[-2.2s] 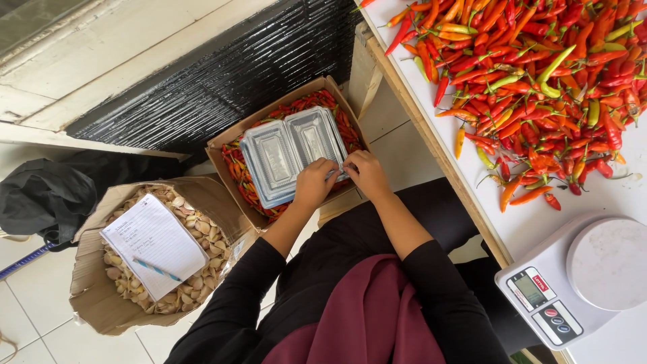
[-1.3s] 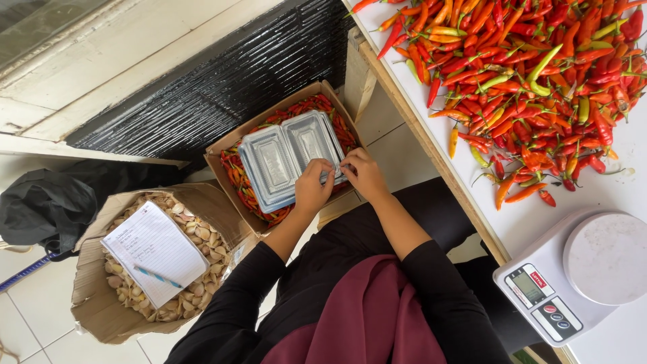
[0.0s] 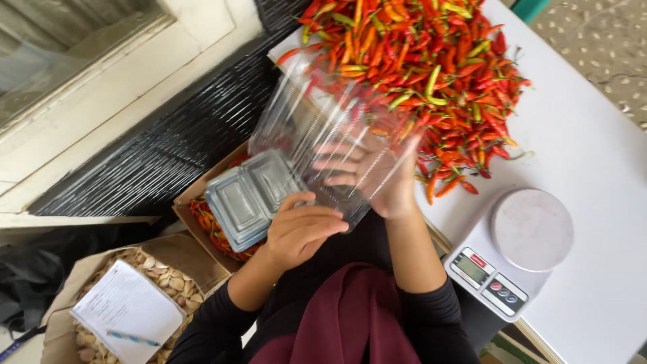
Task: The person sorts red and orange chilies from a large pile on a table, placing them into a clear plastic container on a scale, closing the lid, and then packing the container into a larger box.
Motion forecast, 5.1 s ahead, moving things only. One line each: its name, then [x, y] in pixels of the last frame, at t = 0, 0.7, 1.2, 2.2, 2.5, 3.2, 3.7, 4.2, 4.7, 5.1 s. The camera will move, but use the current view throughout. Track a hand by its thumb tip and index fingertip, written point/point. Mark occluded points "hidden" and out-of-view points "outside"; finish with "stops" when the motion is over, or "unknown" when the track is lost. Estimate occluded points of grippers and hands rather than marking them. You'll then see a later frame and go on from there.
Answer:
clear plastic clamshell container: [332, 140] [604, 229] [578, 210] [576, 209] [574, 205] [570, 194] [573, 190] [576, 186] [578, 190] [580, 190]
left hand: [334, 228]/[342, 228] [501, 225]/[517, 233] [505, 207]/[521, 195] [508, 203]/[512, 172] [505, 200]/[514, 187] [497, 194]/[505, 189] [501, 188]/[517, 182] [505, 189]/[518, 187] stops
right hand: [424, 134]/[336, 129] [601, 274]/[639, 260] [589, 235]/[616, 223] [597, 241]/[621, 239] [593, 236]/[622, 233] [479, 120]/[476, 91] [437, 111]/[427, 66] [426, 113]/[410, 76] [431, 100]/[417, 81] [431, 100]/[413, 89]

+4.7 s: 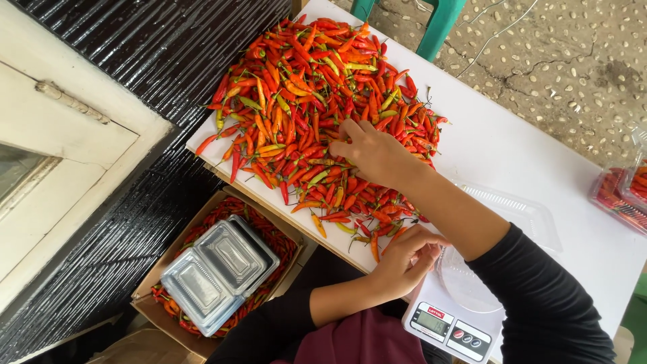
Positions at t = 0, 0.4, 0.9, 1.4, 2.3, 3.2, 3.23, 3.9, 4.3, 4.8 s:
clear plastic clamshell container: [499, 245] [501, 245] [497, 252] [499, 256] [503, 261] [510, 256] [511, 257] [507, 252] stops
handful of red and orange chilies: [342, 140] [341, 144] [363, 138] [383, 124] [412, 106] [495, 247] [496, 248] [539, 256] [494, 266] [472, 266]
left hand: [436, 251]/[449, 246] [437, 251]/[449, 248] [438, 252]/[451, 247] [440, 252]/[453, 248] [441, 255]/[453, 250] [451, 261]/[464, 253] [452, 261]/[465, 253] [451, 259]/[459, 242] [448, 258]/[449, 237] [446, 259]/[449, 241]
right hand: [356, 162]/[337, 150] [357, 161]/[336, 155] [353, 154]/[352, 138] [367, 125]/[370, 121] [408, 84]/[413, 96] [479, 241]/[486, 234] [479, 242]/[487, 235] [517, 258]/[518, 250] [500, 264]/[499, 266] [473, 268]/[477, 270]

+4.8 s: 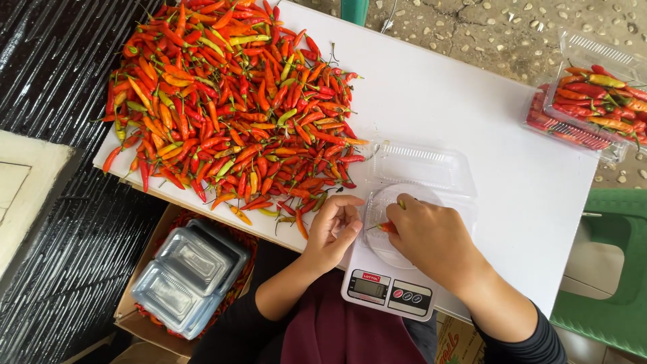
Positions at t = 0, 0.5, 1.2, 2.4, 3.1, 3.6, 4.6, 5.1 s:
handful of red and orange chilies: [393, 222] [426, 200] [384, 221] [393, 208] [385, 220] [404, 215] [416, 206] [420, 215]
small yellow chili: [389, 226] [389, 226] [389, 226] [389, 226] [379, 228] [390, 216] [389, 201] [389, 201]
right hand: [395, 224]/[399, 225] [409, 203]/[412, 195] [381, 224]/[387, 228] [382, 216]/[372, 207] [388, 218]/[390, 221] [407, 207]/[411, 213] [404, 213]/[401, 203] [416, 225]/[420, 217]

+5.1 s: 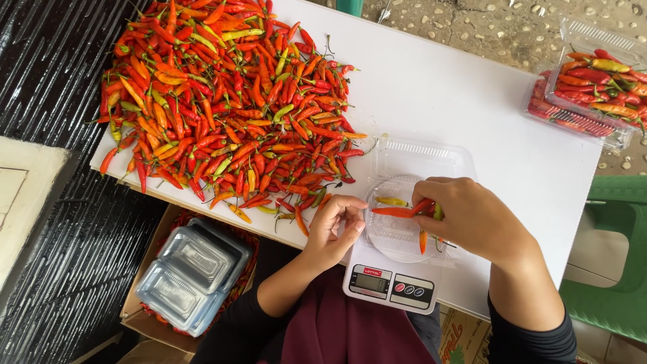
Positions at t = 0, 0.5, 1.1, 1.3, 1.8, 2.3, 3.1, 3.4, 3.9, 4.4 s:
handful of red and orange chilies: [420, 209] [429, 208] [449, 198] [415, 211] [386, 222] [385, 217] [383, 217] [384, 217] [401, 221] [394, 218]
right hand: [416, 220]/[420, 211] [424, 219]/[439, 210] [434, 208]/[437, 202] [406, 217]/[402, 218] [397, 227]/[381, 213] [398, 220]/[389, 209] [392, 217]/[377, 219] [397, 215]/[376, 214] [413, 227]/[398, 226] [408, 235]/[397, 223]

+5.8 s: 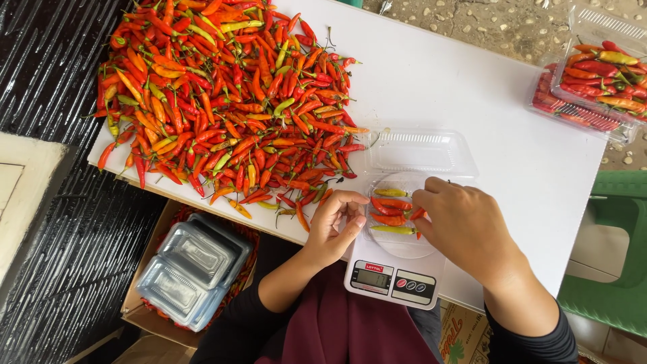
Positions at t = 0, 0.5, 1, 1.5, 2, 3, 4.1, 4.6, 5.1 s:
orange chili: [419, 233] [419, 233] [419, 233] [419, 233] [421, 223] [427, 221] [391, 193] stops
slim red-orange chili: hidden [433, 230] [433, 230] [433, 230] [433, 230] [433, 230] [433, 230] [433, 232] [423, 210]
right hand: [413, 218]/[425, 217] [425, 203]/[418, 200] [412, 199]/[412, 190] [406, 199]/[404, 198] [435, 206]/[423, 209] [453, 211]/[446, 216] [453, 228]/[449, 220] [473, 224]/[461, 231] [439, 212]/[442, 212]

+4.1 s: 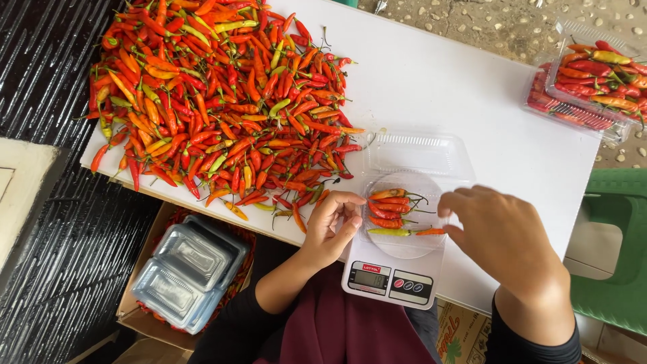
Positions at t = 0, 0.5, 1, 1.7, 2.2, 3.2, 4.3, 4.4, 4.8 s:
slim red-orange chili: [431, 232] [431, 231] [421, 210] [380, 208] hidden hidden hidden hidden hidden
left hand: [360, 218]/[364, 206] [361, 218]/[364, 205] [353, 214]/[359, 199] [348, 213]/[354, 198] [335, 224]/[337, 216] [216, 196]/[213, 186] [243, 197]/[239, 184] [254, 198]/[246, 178] [284, 190]/[252, 156]
right hand: [450, 227]/[446, 220] [471, 223]/[458, 230] [437, 211]/[440, 212] [386, 214]/[381, 204] [330, 216]/[334, 199] [267, 173]/[248, 148] [288, 160]/[254, 148] [290, 157]/[254, 148] [275, 141]/[247, 125]

